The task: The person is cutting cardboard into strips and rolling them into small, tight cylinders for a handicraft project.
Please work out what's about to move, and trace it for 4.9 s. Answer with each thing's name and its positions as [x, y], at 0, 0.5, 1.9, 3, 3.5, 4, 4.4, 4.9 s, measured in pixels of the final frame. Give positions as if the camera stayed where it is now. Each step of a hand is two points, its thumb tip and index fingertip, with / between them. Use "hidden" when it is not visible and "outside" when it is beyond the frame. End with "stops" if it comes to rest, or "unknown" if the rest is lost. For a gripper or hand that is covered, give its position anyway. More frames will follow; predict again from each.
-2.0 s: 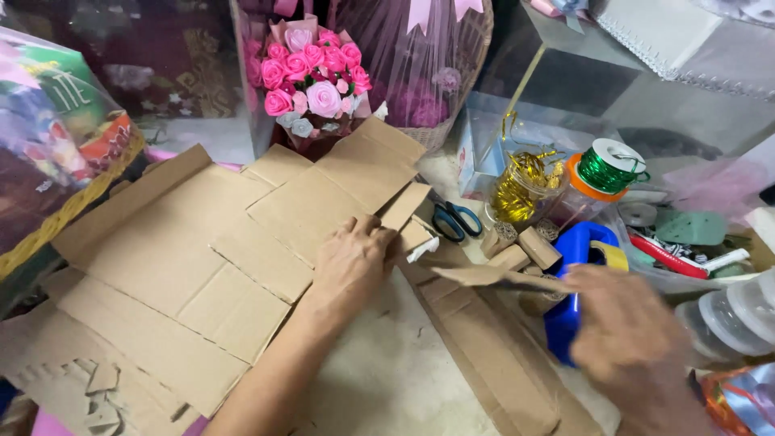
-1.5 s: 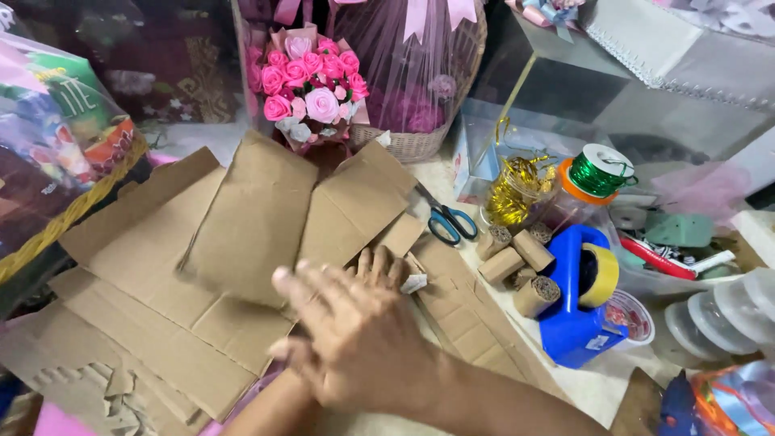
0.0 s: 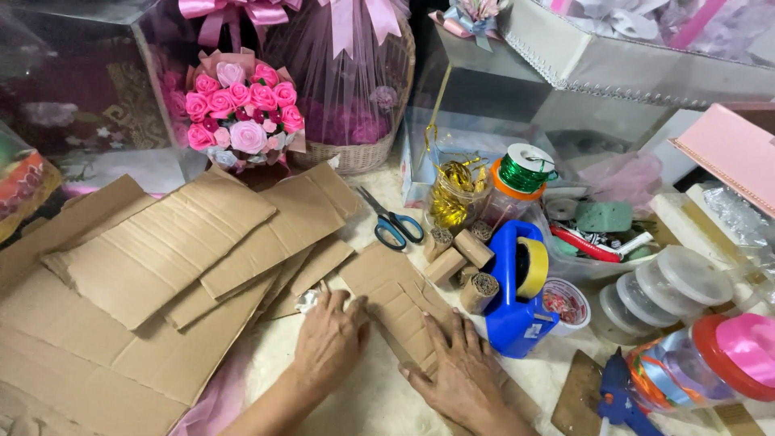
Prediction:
long cardboard panel: [406, 315] [401, 313] [289, 300] [302, 317] [299, 320] [304, 315] [304, 315] [310, 322]
narrow cardboard strip: [414, 329] [414, 329] [311, 327] [367, 315] [353, 331] [367, 321] [365, 321] [361, 341]
left hand: [366, 321]/[363, 294] [383, 313]/[358, 299] [286, 307]/[269, 284] [293, 316]/[278, 290] [295, 319]/[280, 293] [296, 321]/[284, 298] [297, 319]/[282, 291] [303, 322]/[288, 293]
right hand: [403, 367]/[427, 312] [408, 364]/[436, 301] [334, 316]/[332, 292] [378, 303]/[366, 291] [357, 317]/[347, 315] [371, 302]/[363, 300] [372, 304]/[374, 307] [352, 220]/[355, 209]

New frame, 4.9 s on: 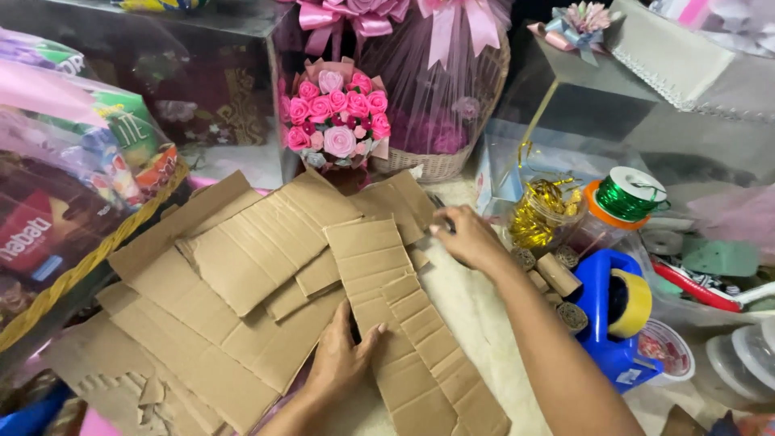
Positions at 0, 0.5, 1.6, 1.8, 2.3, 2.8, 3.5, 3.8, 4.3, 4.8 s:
blue-handled scissors: [443, 216] [443, 216] [455, 247] [465, 278] [473, 287] stops
left hand: [381, 328]/[366, 297] [383, 331]/[367, 305] [387, 329]/[368, 297] [386, 328]/[369, 298] [385, 327]/[369, 302] [383, 330]/[367, 308] [380, 333]/[366, 315] [379, 332]/[363, 315] [378, 331]/[336, 284] [377, 331]/[345, 281]
right hand: [433, 232]/[435, 220] [420, 179]/[426, 163] [454, 244]/[452, 225] [457, 266]/[453, 233] outside/[452, 418] unknown

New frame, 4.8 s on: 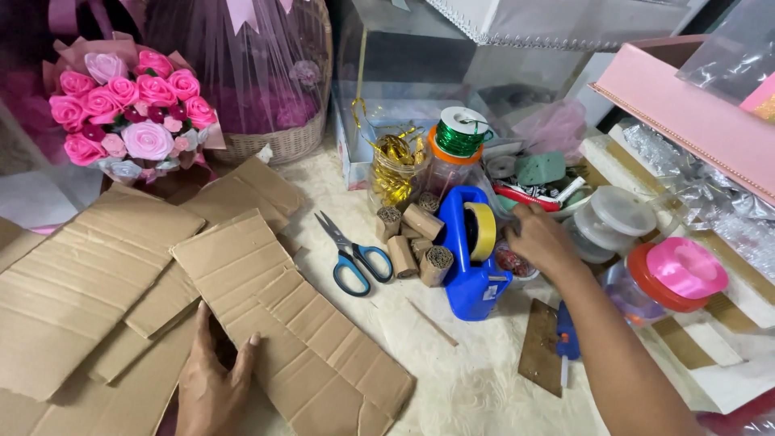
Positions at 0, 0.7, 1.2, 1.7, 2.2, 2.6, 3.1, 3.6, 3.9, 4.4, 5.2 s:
long cardboard panel: [276, 329] [281, 326] [279, 326] [276, 328] [282, 329] [284, 332] [285, 335] [284, 337] [282, 344] [271, 342] [105, 350]
small plastic cup with red contents: [515, 260] [519, 264] [514, 261] [525, 260] [523, 263] [523, 259] [527, 270] stops
left hand: [254, 339]/[204, 299] [254, 342]/[205, 302] [255, 344]/[205, 303] [254, 344]/[205, 304] [255, 344]/[211, 306] [256, 344]/[212, 306] [256, 345]/[212, 305] [256, 343]/[212, 305] [257, 343]/[214, 302] [249, 342]/[234, 306] [8, 349]/outside
right hand: [507, 233]/[512, 212] [510, 230]/[521, 219] [526, 271]/[529, 264] [526, 289]/[526, 267] [530, 301]/[521, 272] [526, 295]/[516, 260] [461, 288]/[504, 233] [478, 284]/[518, 227] [464, 280]/[499, 222] [319, 308]/[319, 271] [352, 282]/[345, 253]

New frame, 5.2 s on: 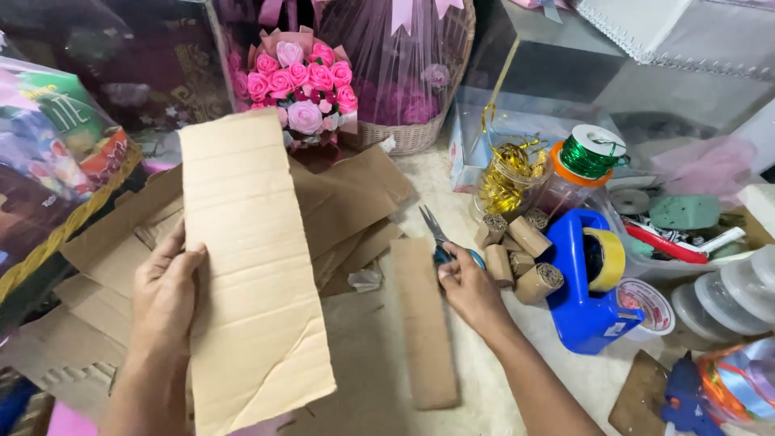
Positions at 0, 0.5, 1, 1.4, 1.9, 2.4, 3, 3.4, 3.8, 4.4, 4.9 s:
wide creased cardboard piece: [303, 194] [303, 194] [303, 194] [303, 194] [251, 217] [162, 99] [392, 304] [406, 304] [373, 321] [234, 252] [160, 239]
long cardboard panel: [254, 272] [204, 258] [249, 235] [358, 304] [406, 296] [334, 238] [273, 234] stops
narrow cardboard strip: [424, 322] [425, 362] [417, 358] [414, 366] [407, 381] [395, 409] [395, 409] [395, 409] [395, 409] [410, 336] [404, 312]
left hand: [200, 251]/[193, 214] [140, 235]/[141, 203] [201, 227]/[180, 187] [317, 280]/[318, 249] [258, 263]/[219, 220] [128, 198]/[124, 173] [342, 397]/[365, 344] [402, 391]/[399, 356] [330, 328]/[330, 331] [213, 291]/[209, 287] [163, 285]/[157, 290]
right hand: [446, 275]/[444, 246] [374, 289]/[369, 263] [366, 292]/[363, 281] [424, 264]/[385, 268] [443, 273]/[434, 258] [385, 228]/[378, 227] [429, 316]/[409, 315] [432, 318]/[436, 324] [428, 288]/[399, 283] [388, 268]/[405, 249] [399, 216]/[398, 222]

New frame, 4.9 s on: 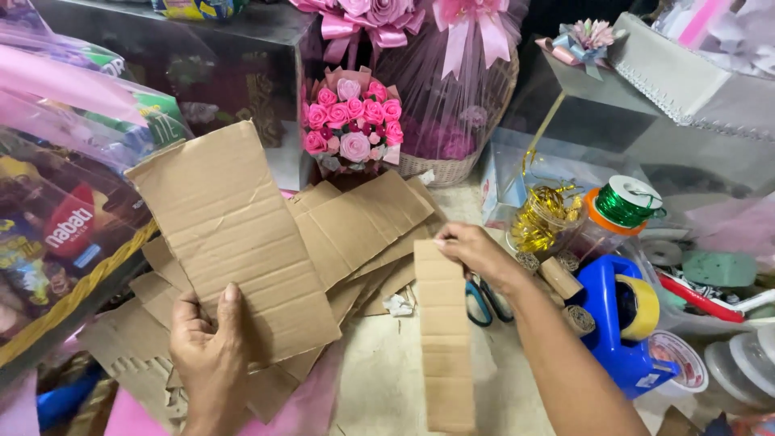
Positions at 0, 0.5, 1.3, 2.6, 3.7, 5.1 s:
wide creased cardboard piece: [236, 245] [284, 258] [378, 227] [388, 239] [392, 238] [398, 242]
narrow cardboard strip: [444, 335] [345, 272] stops
blue-handled scissors: [481, 294] [470, 276] [502, 332] [446, 345] stops
left hand: [230, 287]/[222, 290] [276, 303]/[269, 300] [366, 253]/[360, 257] [370, 263]/[369, 260] [366, 268]/[346, 262] [395, 273]/[381, 278]
right hand: [439, 243]/[437, 249] [469, 286]/[486, 292] [511, 360]/[496, 348] [446, 361]/[436, 369] [437, 363]/[449, 372] [434, 362]/[449, 379]

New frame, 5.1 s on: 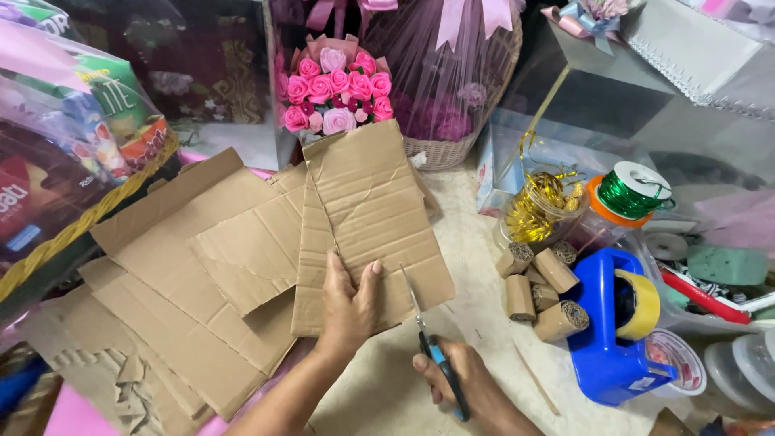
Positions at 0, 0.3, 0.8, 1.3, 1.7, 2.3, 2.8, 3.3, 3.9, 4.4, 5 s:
wide creased cardboard piece: [378, 228] [379, 226] [386, 230] [392, 233] [388, 233] [351, 207] [392, 232] [385, 226] [406, 246] [408, 243] [401, 254]
blue-handled scissors: [429, 343] [432, 341] [433, 342] [433, 339] [436, 336] [443, 336] [453, 333] [449, 337] [443, 332] [445, 334] [441, 341]
left hand: [373, 261]/[359, 266] [375, 260]/[363, 262] [381, 267]/[369, 264] [384, 269]/[374, 258] [385, 267]/[374, 249] [349, 243]/[335, 219] [375, 265]/[372, 251] [374, 266]/[360, 267] [400, 283]/[393, 271] [404, 282]/[397, 270] [392, 269]/[389, 260]
right hand: [412, 357]/[429, 374] [411, 356]/[441, 381] [414, 353]/[431, 381] [419, 346]/[428, 377] [415, 345]/[441, 383] [435, 351]/[446, 371] [442, 354]/[457, 353] [446, 349]/[447, 374] [429, 366]/[430, 371] [418, 355]/[446, 383] [418, 356]/[436, 371]

